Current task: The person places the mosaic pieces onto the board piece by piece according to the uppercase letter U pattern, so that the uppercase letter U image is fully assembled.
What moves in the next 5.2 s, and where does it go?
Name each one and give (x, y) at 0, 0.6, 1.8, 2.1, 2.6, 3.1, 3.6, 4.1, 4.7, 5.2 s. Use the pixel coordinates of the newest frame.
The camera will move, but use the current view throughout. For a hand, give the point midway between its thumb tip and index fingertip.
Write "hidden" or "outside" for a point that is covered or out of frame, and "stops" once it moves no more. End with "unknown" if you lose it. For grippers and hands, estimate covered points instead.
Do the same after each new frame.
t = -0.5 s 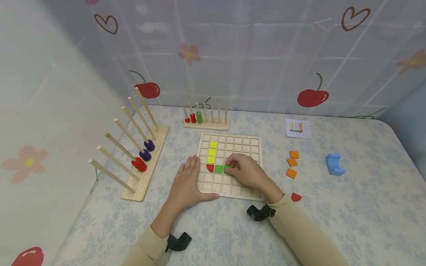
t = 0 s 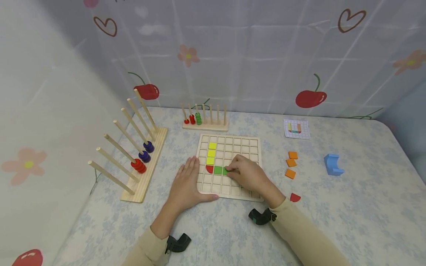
red quarter-circle tile: (295, 197) hidden (295, 197) (294, 197) (277, 184) (243, 173) (237, 170) stops
right hand: (228, 173) (260, 180) (294, 196) (294, 199) (278, 186) (243, 174) (236, 171) (236, 174) (260, 169) (289, 172)

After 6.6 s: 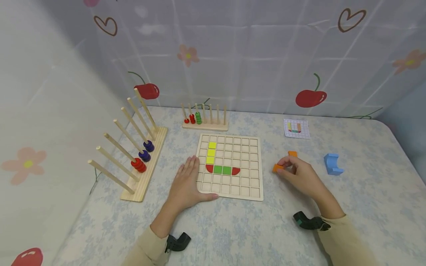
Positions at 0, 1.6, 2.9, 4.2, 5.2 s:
orange square tile: (278, 168) (236, 163) stops
orange square tile: (291, 162) (291, 162) (290, 161) (263, 157) (237, 154)
right hand: (279, 168) (237, 162) (290, 161) (264, 158) (237, 153)

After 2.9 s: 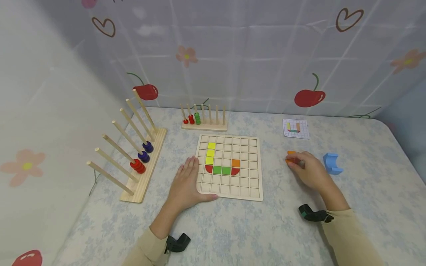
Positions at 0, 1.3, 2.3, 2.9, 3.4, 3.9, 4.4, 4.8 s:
orange square tile: (290, 161) (263, 157) (236, 155) stops
right hand: (289, 161) (263, 158) (236, 153) (235, 155) (247, 154) (283, 152) (291, 153) (291, 153)

